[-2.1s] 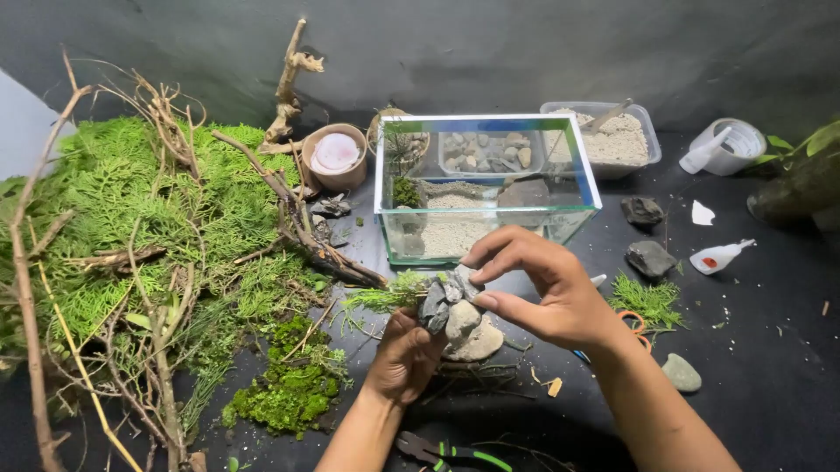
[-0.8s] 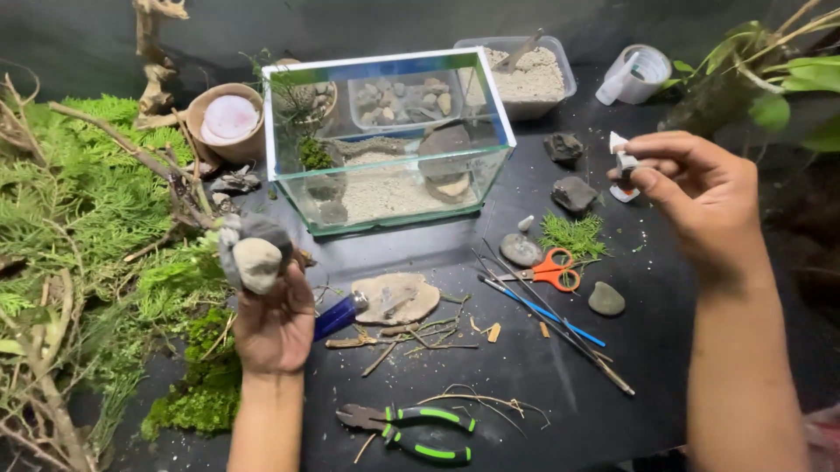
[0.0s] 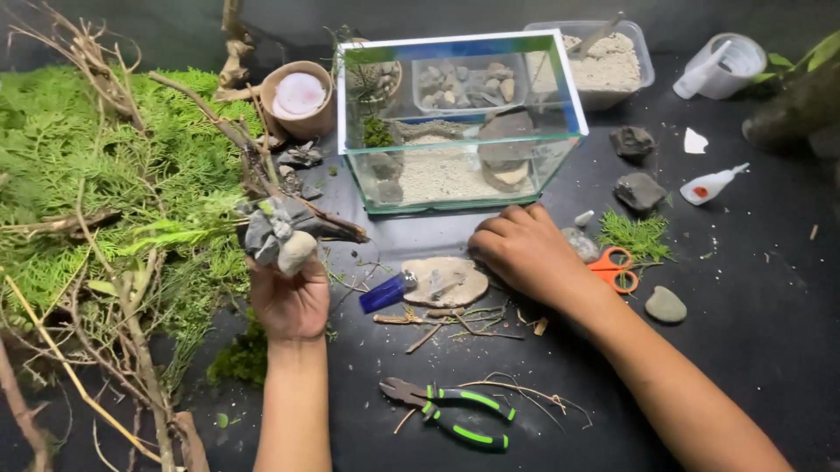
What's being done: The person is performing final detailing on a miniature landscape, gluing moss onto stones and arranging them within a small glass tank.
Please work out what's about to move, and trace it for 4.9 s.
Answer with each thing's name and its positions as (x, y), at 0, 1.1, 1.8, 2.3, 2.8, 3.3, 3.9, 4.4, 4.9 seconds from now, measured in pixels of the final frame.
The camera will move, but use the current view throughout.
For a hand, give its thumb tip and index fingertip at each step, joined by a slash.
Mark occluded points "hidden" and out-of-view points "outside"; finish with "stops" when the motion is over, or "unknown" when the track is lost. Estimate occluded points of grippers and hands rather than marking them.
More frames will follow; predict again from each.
stone cluster with green sprig: (276, 233) (393, 230) (399, 234) (385, 229) (375, 232) (380, 268) (383, 278) (383, 263) (378, 294)
smooth gray-green pebble: (665, 305) (665, 305) (620, 251) (681, 283) (659, 284) stops
left hand: (250, 255)/(254, 230) (367, 249)/(381, 219) (380, 259)/(392, 228) (365, 263)/(369, 233) (358, 263)/(358, 233) (361, 296)/(350, 275) (363, 312)/(352, 297) (368, 293)/(352, 278) (365, 325)/(345, 309)
right hand: (477, 255)/(485, 248) (651, 293)/(671, 250) (629, 226)/(607, 217) (662, 282)/(654, 263) (671, 255)/(671, 233) (531, 29)/(522, 30) (507, 68)/(511, 68) (490, 64)/(482, 67) (447, 69)/(451, 74)

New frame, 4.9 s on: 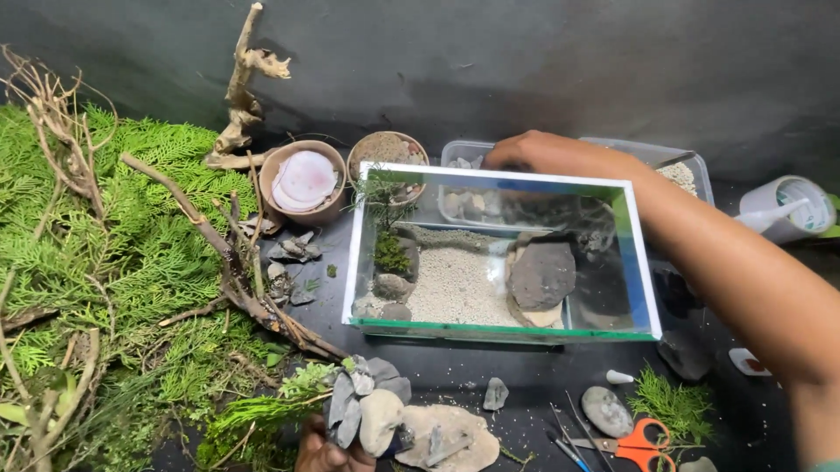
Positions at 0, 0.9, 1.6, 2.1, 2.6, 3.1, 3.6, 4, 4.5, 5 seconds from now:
stone cluster with green sprig: (362, 404) (365, 399) (408, 384) (420, 431) (424, 444) (418, 441) (420, 427) (421, 426) (402, 407) (391, 416)
small angular gray stone: hidden (539, 142) (593, 434) outside outside outside outside outside (628, 134) hidden
left hand: (341, 448)/(321, 418) (338, 443)/(324, 416) (383, 426)/(371, 411) outside/(400, 418) outside/(421, 420) outside/(409, 424) (398, 463)/(409, 409) (393, 458)/(405, 407) (374, 442)/(358, 424) (360, 450)/(353, 424)
right hand: (485, 198)/(486, 192) (546, 138)/(533, 131) (614, 454)/(610, 403) outside outside outside outside outside/(513, 467) (632, 152)/(628, 130) (524, 188)/(509, 179)

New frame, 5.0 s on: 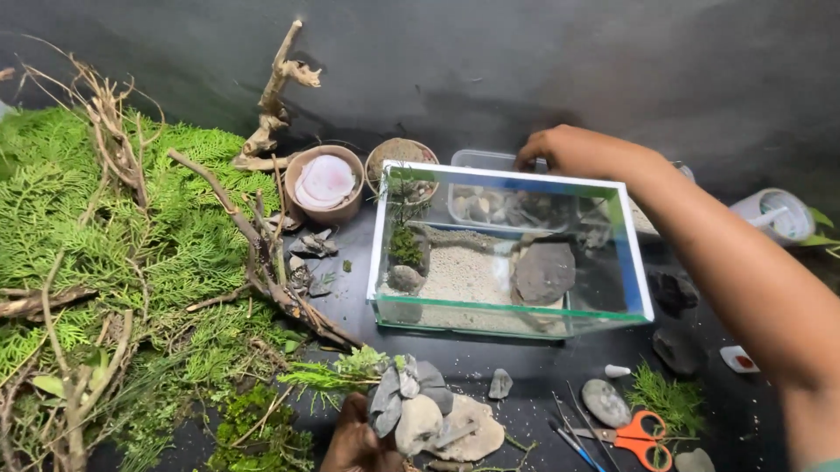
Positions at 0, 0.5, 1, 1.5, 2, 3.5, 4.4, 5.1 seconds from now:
stone cluster with green sprig: (407, 403) (406, 404) (409, 403) (411, 393) (442, 392) (433, 409) (433, 403) (433, 412)
rough beige-gray stone: hidden hidden hidden (581, 146) (559, 437) (474, 419) (469, 412) (468, 434)
left hand: (378, 432)/(370, 410) (381, 436)/(371, 403) (383, 434)/(368, 405) (383, 425)/(364, 391) (410, 430)/(415, 404) (419, 441)/(419, 400) (417, 440)/(429, 390) (414, 443)/(421, 399)
right hand: (532, 191)/(518, 183) (493, 201)/(504, 197) (506, 200)/(505, 195) (588, 175)/(584, 140) outside/(559, 422) (493, 455)/(481, 385) (491, 443)/(479, 383) (485, 470)/(479, 402)

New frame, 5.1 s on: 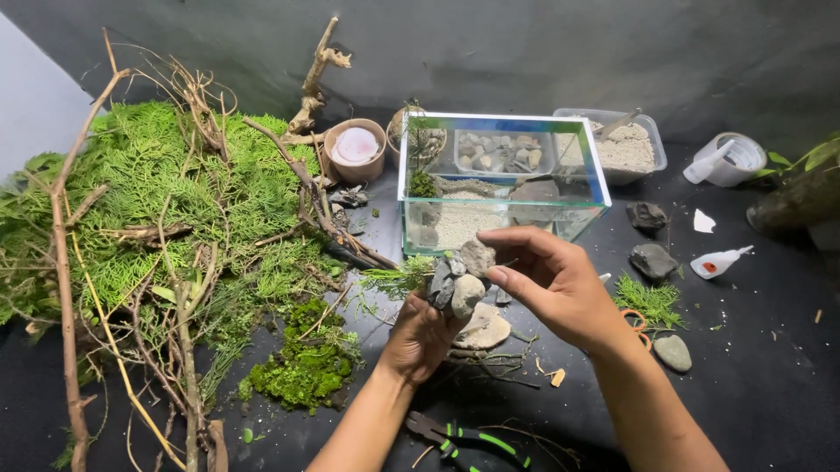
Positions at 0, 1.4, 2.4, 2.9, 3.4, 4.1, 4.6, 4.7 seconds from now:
stone cluster with green sprig: (453, 286) (453, 278) (455, 278) (455, 280) (451, 273) stops
rough beige-gray stone: (476, 256) (475, 249) (474, 242) (475, 243) (517, 225) (528, 336) (507, 252) (503, 265)
left hand: (440, 307)/(443, 280) (440, 303)/(444, 278) (451, 311)/(453, 295) (450, 311)/(452, 298) (445, 312)/(442, 302) (437, 303)/(449, 284) stops
right hand: (489, 275)/(482, 236) (492, 262)/(486, 232) (495, 248)/(481, 226) (496, 249)/(483, 225) (524, 244)/(521, 212) (535, 356)/(536, 327) (509, 276)/(525, 244) (510, 283)/(518, 251)

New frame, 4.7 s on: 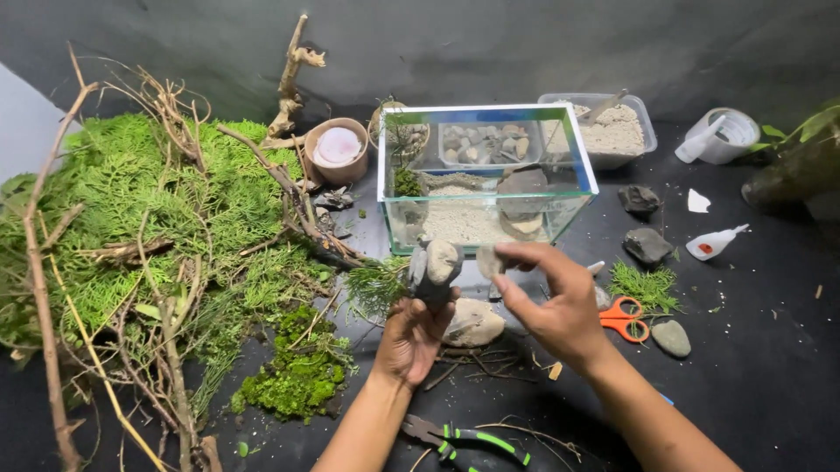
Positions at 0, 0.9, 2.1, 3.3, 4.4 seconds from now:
stone cluster with green sprig: (433, 267) (390, 250) (394, 268) (392, 329) (419, 271)
rough beige-gray stone: (490, 261) (572, 282) (519, 323) stops
left hand: (424, 299)/(433, 287) (376, 283)/(391, 256) (379, 297)/(400, 270) (366, 345)/(391, 334) (403, 302)/(420, 277)
right hand: (496, 280)/(501, 247) (565, 299)/(575, 274) (636, 121)/(641, 120) (498, 114)/(497, 117) (468, 258)/(460, 232)

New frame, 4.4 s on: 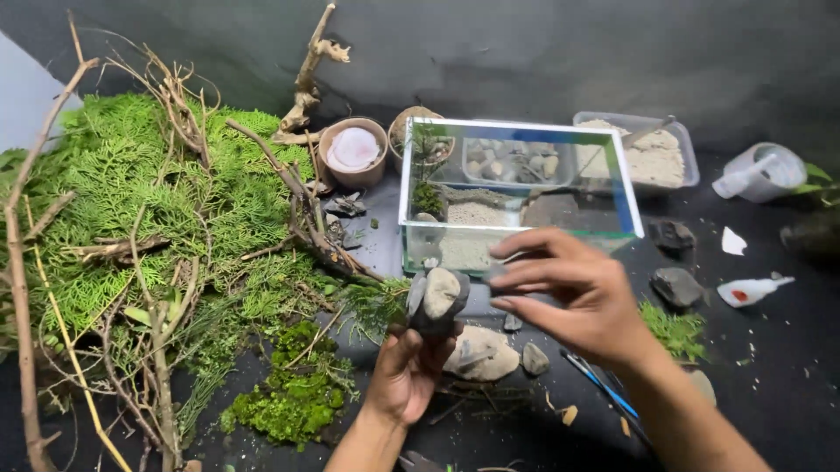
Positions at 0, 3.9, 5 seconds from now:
stone cluster with green sprig: (434, 298) (402, 354) (441, 297)
tiny gray stone shard: hidden (535, 109) (473, 307)
left hand: (416, 334)/(433, 302) (366, 367)/(418, 360) (417, 334)/(444, 295)
right hand: (501, 307)/(495, 279) (544, 119)/(544, 111) (471, 334)/(473, 295)

